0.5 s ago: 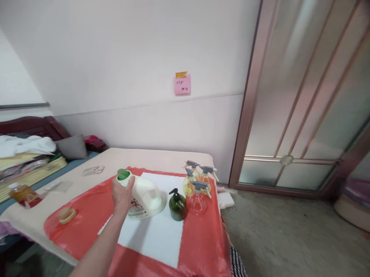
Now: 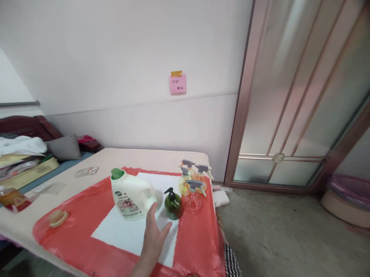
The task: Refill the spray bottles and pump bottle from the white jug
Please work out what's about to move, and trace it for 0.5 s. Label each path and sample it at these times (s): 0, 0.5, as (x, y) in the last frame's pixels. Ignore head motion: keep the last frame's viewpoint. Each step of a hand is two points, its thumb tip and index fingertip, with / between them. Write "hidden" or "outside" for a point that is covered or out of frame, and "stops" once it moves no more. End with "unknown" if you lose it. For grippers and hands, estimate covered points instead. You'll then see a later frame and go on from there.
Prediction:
left hand: (165, 217)/(153, 202) (179, 208)/(167, 193)

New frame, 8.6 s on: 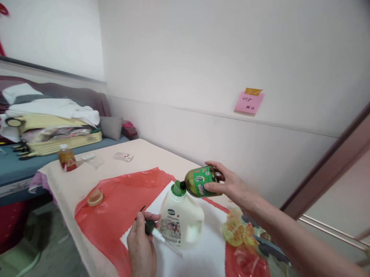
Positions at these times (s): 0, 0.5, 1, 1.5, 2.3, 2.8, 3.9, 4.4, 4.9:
green pump bottle: (201, 182) (196, 175) (190, 173) (198, 184) (216, 256) (210, 264) stops
black pump head with tube: (150, 227) (145, 227) (146, 227) (150, 228) (153, 228) (181, 243) (181, 236) (186, 235) (184, 233)
left hand: (141, 212)/(150, 215) (135, 213)/(145, 216) (136, 213)/(146, 216) (143, 212)/(151, 216) (141, 221)/(149, 218) (177, 233)/(182, 232) (183, 234)/(182, 229) (187, 236)/(186, 228) (188, 235)/(185, 229)
right hand: (206, 183)/(205, 163) (197, 181)/(196, 155) (190, 182)/(185, 154) (200, 196)/(198, 163) (231, 265)/(227, 238) outside/(218, 245) outside/(218, 251) (230, 267)/(217, 250) outside/(220, 250)

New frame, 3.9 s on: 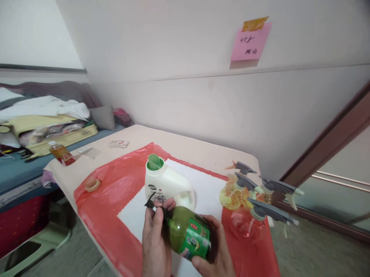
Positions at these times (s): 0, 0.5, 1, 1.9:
green pump bottle: (191, 235) (194, 234) (192, 232) (186, 227)
right hand: (200, 257)/(204, 218) (212, 234)/(203, 218) (208, 245)/(207, 218) (210, 250)/(195, 212)

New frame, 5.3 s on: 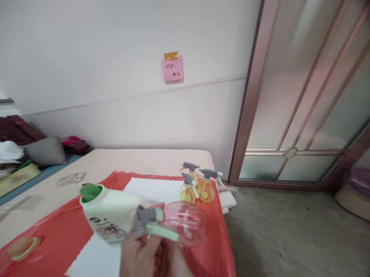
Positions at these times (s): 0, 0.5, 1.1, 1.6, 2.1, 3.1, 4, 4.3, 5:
clear pink spray bottle: (185, 224) (149, 242) (144, 248) (136, 248) (142, 247) (133, 194) (86, 171) (67, 174) (130, 194)
gray spray head with mint trigger: (148, 220) (107, 237) (90, 233) (87, 233) (95, 232) outside outside outside outside
left hand: (161, 220)/(156, 214) (115, 245)/(117, 225) (103, 233)/(111, 223) (97, 233)/(106, 221) (103, 232)/(111, 222) outside/(21, 239) outside/(8, 246) outside/(6, 247) (3, 250)/(29, 235)
right hand: (162, 229)/(153, 242) (166, 220)/(141, 238) (158, 252)/(152, 224) (153, 250)/(147, 222) (162, 222)/(141, 227) (139, 195)/(146, 177) (69, 172)/(90, 148) (45, 182)/(65, 155) (135, 186)/(143, 182)

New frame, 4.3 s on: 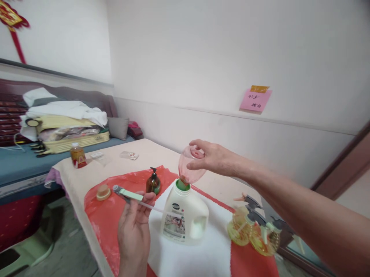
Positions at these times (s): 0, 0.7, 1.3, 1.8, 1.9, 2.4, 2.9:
clear pink spray bottle: (193, 164) (215, 201) (221, 244) (231, 247) (228, 248) (223, 260) (227, 261)
gray spray head with mint trigger: (129, 194) (142, 194) (172, 203) (200, 226) (198, 225) (193, 223) (186, 213)
left hand: (134, 197)/(141, 194) (147, 197)/(153, 193) (178, 206)/(177, 199) (209, 225)/(204, 217) (207, 225)/(202, 216) (203, 225)/(198, 217) (196, 219)/(195, 213)
right hand: (190, 165)/(190, 148) (235, 199)/(226, 196) (243, 245)/(230, 233) (259, 260)/(239, 234) (256, 261)/(237, 234) (241, 248)/(222, 254) (249, 267)/(243, 251)

